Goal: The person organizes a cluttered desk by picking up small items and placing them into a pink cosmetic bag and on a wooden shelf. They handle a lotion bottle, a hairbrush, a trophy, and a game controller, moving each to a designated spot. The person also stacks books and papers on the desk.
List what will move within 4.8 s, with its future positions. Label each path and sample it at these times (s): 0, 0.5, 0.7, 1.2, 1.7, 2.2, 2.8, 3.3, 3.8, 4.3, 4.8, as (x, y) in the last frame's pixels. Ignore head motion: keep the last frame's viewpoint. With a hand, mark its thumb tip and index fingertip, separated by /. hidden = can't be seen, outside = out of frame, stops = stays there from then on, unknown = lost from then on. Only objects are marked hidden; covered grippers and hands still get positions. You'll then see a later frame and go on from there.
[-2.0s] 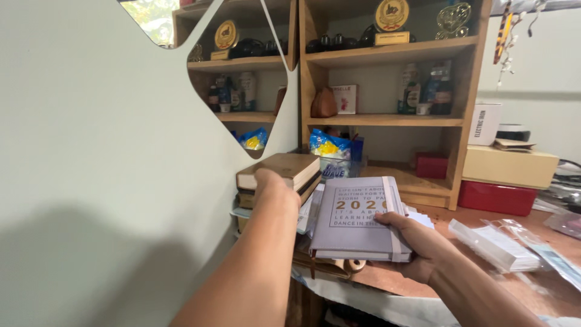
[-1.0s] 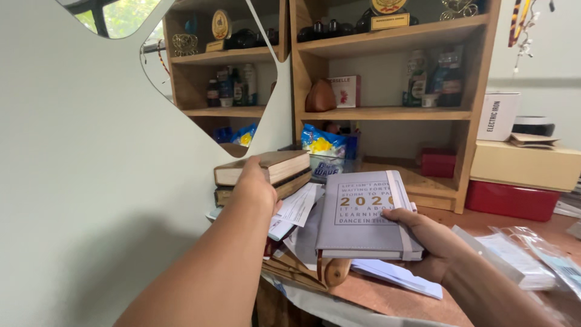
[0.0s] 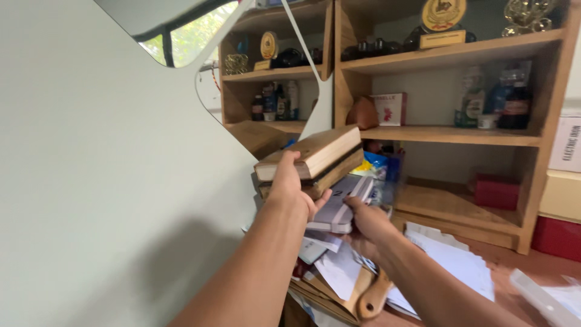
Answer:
lavender 2020 planner: (341, 203) (330, 191) (329, 197) (292, 239) stops
pair of thick brown books: (310, 162) (300, 161) (299, 168) (297, 186) (288, 186) (285, 193) stops
wooden paddle hairbrush: (376, 292) (376, 292) (376, 292) (376, 292) (376, 292) (376, 292) (396, 273) (395, 271) (393, 261) (492, 204) (540, 194)
left hand: (299, 148)/(307, 163) (286, 152)/(295, 167) (289, 153)/(297, 167) (290, 173)/(292, 189) (279, 171)/(274, 202) (386, 221)/(373, 219) (396, 315)/(394, 291) (381, 307)/(372, 296) (391, 292)/(365, 280) (455, 238)/(451, 236) (482, 190)/(484, 191)
right hand: (350, 198)/(338, 204) (304, 199)/(296, 203) (312, 204)/(302, 211) (383, 228)/(373, 227) (467, 261)/(472, 272) (496, 312)/(492, 316) outside outside outside (492, 250)/(470, 262) (540, 202)/(514, 221)

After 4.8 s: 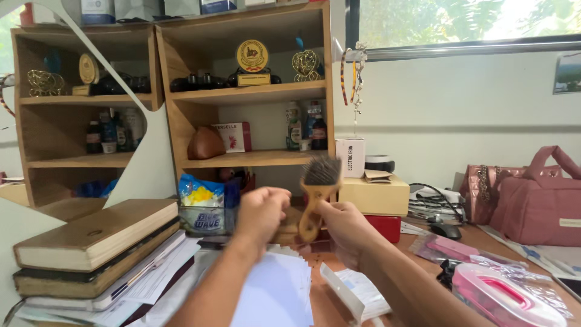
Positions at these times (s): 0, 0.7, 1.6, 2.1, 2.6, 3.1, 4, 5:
wooden paddle hairbrush: (318, 193) (275, 164) (266, 131) (264, 132) (267, 135) (289, 150) stops
left hand: (285, 196)/(290, 196) (236, 143)/(235, 150) (228, 122)/(230, 128) (225, 125)/(227, 131) (235, 127)/(237, 129) (264, 140)/(264, 142) (304, 94)/(301, 96) (322, 69)/(306, 43)
right hand: (316, 199)/(302, 217) (313, 175)/(302, 187) (299, 148)/(298, 151) (300, 140)/(308, 137) (295, 170)/(298, 172) (308, 170)/(312, 171) (324, 108)/(328, 107) (313, 129)/(318, 126)

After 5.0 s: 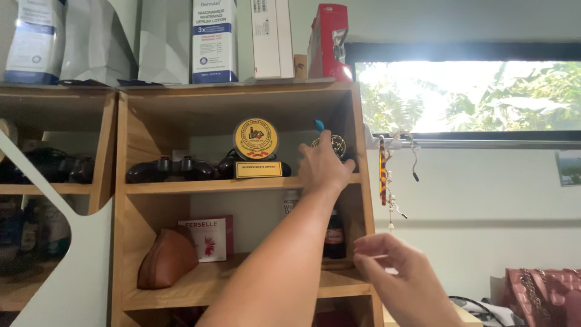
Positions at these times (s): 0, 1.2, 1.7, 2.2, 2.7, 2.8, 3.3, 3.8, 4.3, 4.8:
gold heart-shaped carriage ornament: (334, 147) (322, 149) (317, 151) (312, 153) (307, 156) stops
round gold award trophy: (257, 147) (257, 147) (257, 147) (257, 147) (257, 147) (257, 147) (254, 145) (247, 142) (256, 131) (293, 170)
left hand: (350, 163)/(326, 131) (323, 151)/(316, 139) (321, 150)/(314, 144) (325, 157)/(316, 149) (321, 135)/(311, 135) (298, 132)/(289, 135) (149, 161)/(128, 170) (159, 171)/(140, 183) (188, 179)/(174, 193) (200, 196)/(187, 209)
right hand: (357, 255)/(358, 246) (344, 245)/(345, 236) (355, 261)/(354, 253) (358, 264)/(356, 257) (345, 187)/(344, 185) (331, 166)/(330, 164) (268, 132)/(271, 133) (259, 130)/(260, 132) (274, 117)/(273, 117) (321, 148)/(318, 155)

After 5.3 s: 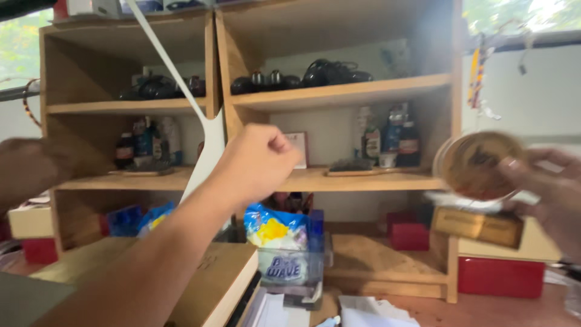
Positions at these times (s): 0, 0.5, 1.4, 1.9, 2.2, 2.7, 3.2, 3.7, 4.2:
round gold award trophy: (479, 184) (391, 160) (339, 134) (330, 133) (324, 141) (323, 141) (324, 143) (330, 133) (330, 133)
left hand: (297, 154)/(285, 164) (284, 154)/(278, 163) (284, 143)/(279, 155) (307, 152)/(299, 160) (308, 154)/(300, 159) (304, 154)/(299, 160) (304, 156)/(298, 163) (298, 149)/(293, 155) (305, 139)/(299, 146)
right hand: (509, 161)/(512, 157) (414, 150)/(416, 150) (357, 129)/(355, 128) (340, 125)/(340, 123) (334, 137)/(330, 135) (331, 136)/(330, 137) (333, 152)/(340, 141) (340, 139)/(342, 132) (352, 50)/(362, 44)

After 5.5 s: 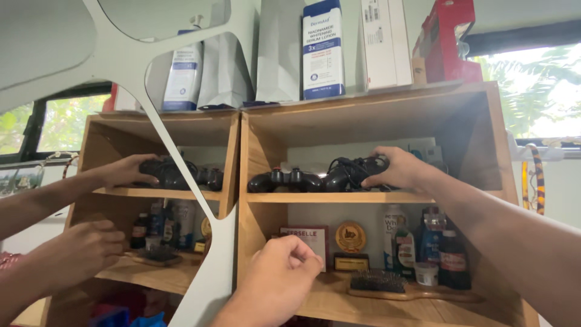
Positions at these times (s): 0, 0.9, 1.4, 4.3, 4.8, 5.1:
black game controller wrapped in cable: (359, 174) (396, 151) (426, 280) hidden hidden hidden
left hand: (318, 261)/(310, 267) (329, 251)/(320, 263) (355, 245)/(387, 275) unknown
right hand: (365, 186)/(369, 164) (406, 168)/(413, 143) (452, 314)/(455, 264) unknown

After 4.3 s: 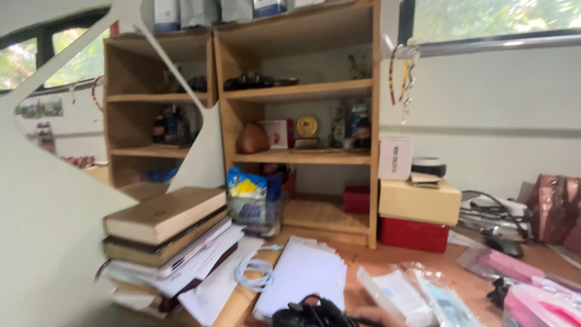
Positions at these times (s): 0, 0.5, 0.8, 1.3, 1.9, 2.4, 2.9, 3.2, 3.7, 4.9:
black game controller wrapped in cable: (311, 315) outside outside outside outside outside (343, 293) (327, 251) (329, 187) (311, 179)
left hand: (324, 290)/(339, 286) outside/(293, 318) outside outside outside outside (326, 269)/(326, 268) (312, 226)/(322, 232) (293, 199)/(299, 207) (312, 208)/(312, 214)
right hand: outside/(344, 305) outside outside outside outside outside/(350, 289) (372, 280)/(354, 265) (357, 244)/(344, 244) (341, 183)/(342, 187) (318, 180)/(319, 179)

